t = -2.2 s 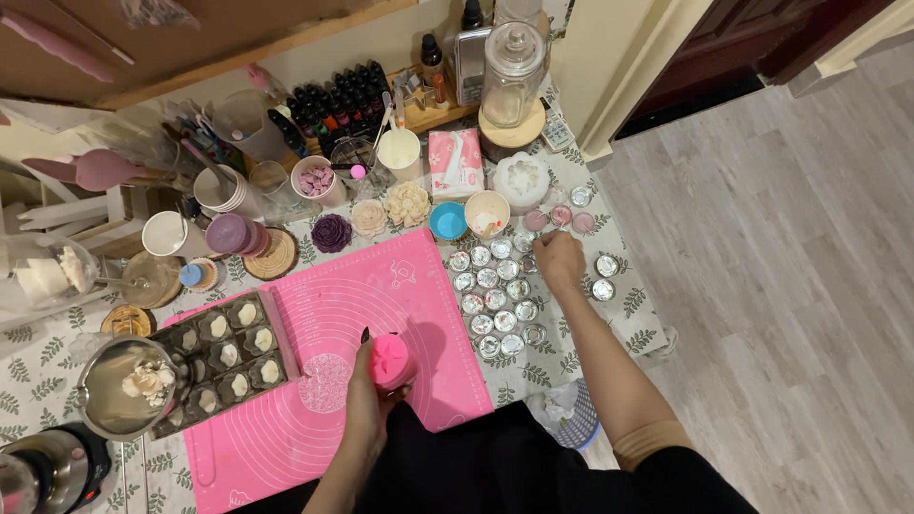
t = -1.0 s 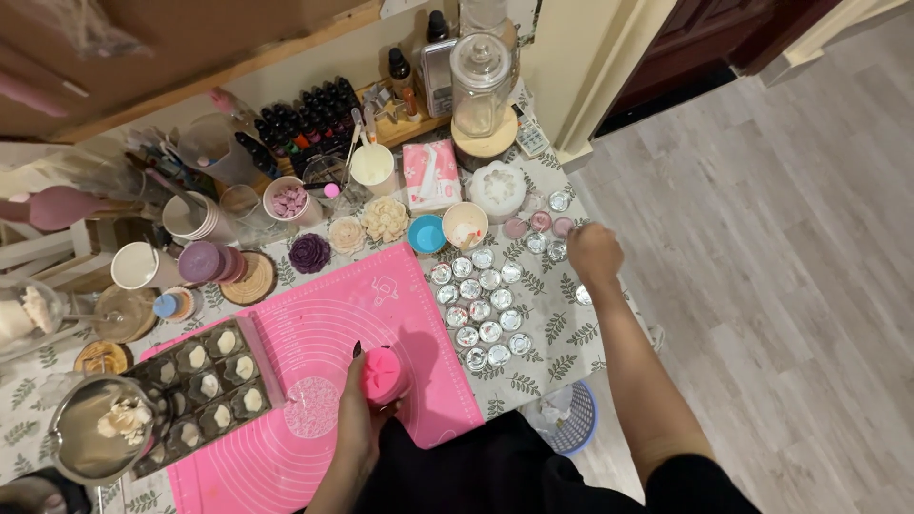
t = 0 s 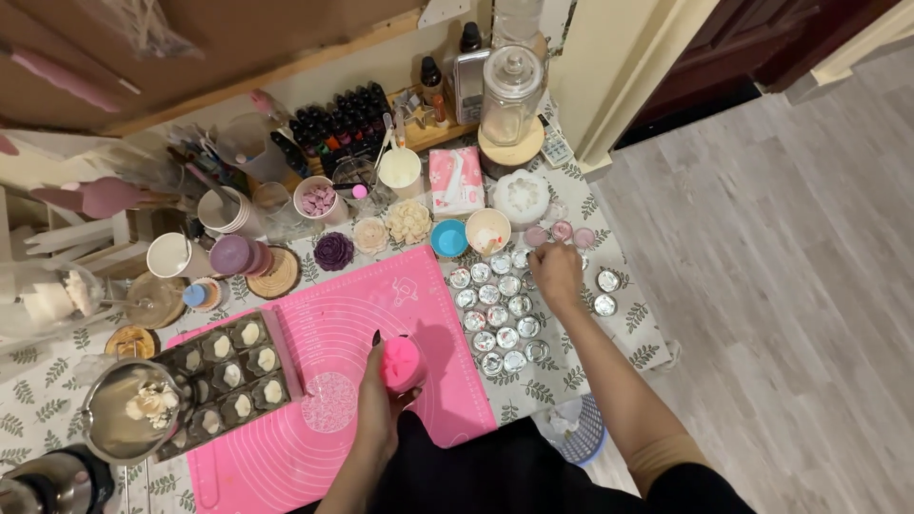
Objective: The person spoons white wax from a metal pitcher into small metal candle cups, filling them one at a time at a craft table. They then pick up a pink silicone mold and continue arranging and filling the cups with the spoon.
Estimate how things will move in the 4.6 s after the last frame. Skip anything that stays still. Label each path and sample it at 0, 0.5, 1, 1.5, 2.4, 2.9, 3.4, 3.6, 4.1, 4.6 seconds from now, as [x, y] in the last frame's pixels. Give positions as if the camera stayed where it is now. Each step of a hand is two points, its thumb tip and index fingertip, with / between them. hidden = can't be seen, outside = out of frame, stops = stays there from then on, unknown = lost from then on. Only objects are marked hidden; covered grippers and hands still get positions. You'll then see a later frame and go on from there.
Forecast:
pink silicone mold: [400, 363] [391, 378] [384, 381] [396, 373] [393, 378] [403, 374] stops
small metal candle cup: [607, 280] [607, 280] [610, 277] [564, 298] [538, 295] stops
small metal candle cup: [604, 304] [604, 304] hidden hidden [593, 302] [559, 313] [546, 315] stops
left hand: [379, 347]/[410, 356] [369, 360]/[394, 366] [363, 365]/[385, 367] [374, 357]/[396, 359] [373, 359]/[399, 367] [383, 356]/[410, 367] [383, 355]/[407, 362] stops
right hand: [534, 255]/[538, 259] [544, 275]/[544, 272] [615, 271]/[625, 267] [572, 294]/[576, 293] [590, 298]/[601, 286] [569, 310]/[572, 307] [566, 303]/[568, 301] [567, 301]/[566, 297] [576, 322]/[569, 311] [559, 343]/[553, 349]

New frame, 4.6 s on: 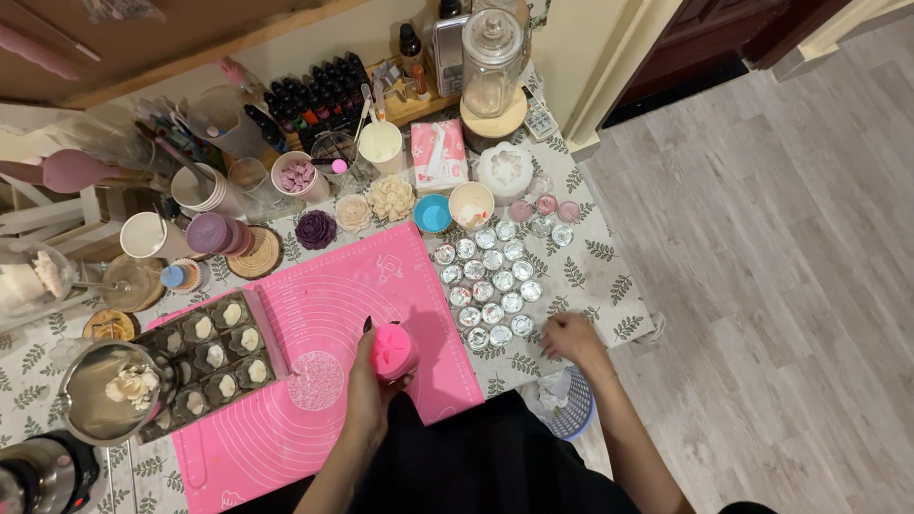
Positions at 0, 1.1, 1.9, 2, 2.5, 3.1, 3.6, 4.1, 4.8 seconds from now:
pink silicone mold: [393, 351] [385, 359] [383, 361] [386, 362] [382, 365] [390, 345] [381, 357] [387, 348] [478, 370]
small metal candle cup: [541, 224] [541, 224] [541, 224] [541, 224] [541, 224] [541, 224] [544, 246] [542, 317] [549, 316]
left hand: [370, 333]/[399, 339] [364, 342]/[386, 345] [360, 343]/[385, 349] [362, 342]/[388, 351] [360, 346]/[379, 345] [368, 326]/[394, 335] [361, 341]/[384, 342] [363, 331]/[390, 334] [477, 352]/[469, 334]
right hand: [549, 323]/[544, 329] [561, 232]/[563, 225] [565, 200]/[567, 203] [569, 188]/[569, 191] [573, 184]/[574, 183] [570, 269]/[571, 266] [542, 259]/[543, 255] [541, 334]/[540, 324] [472, 408]/[496, 326]

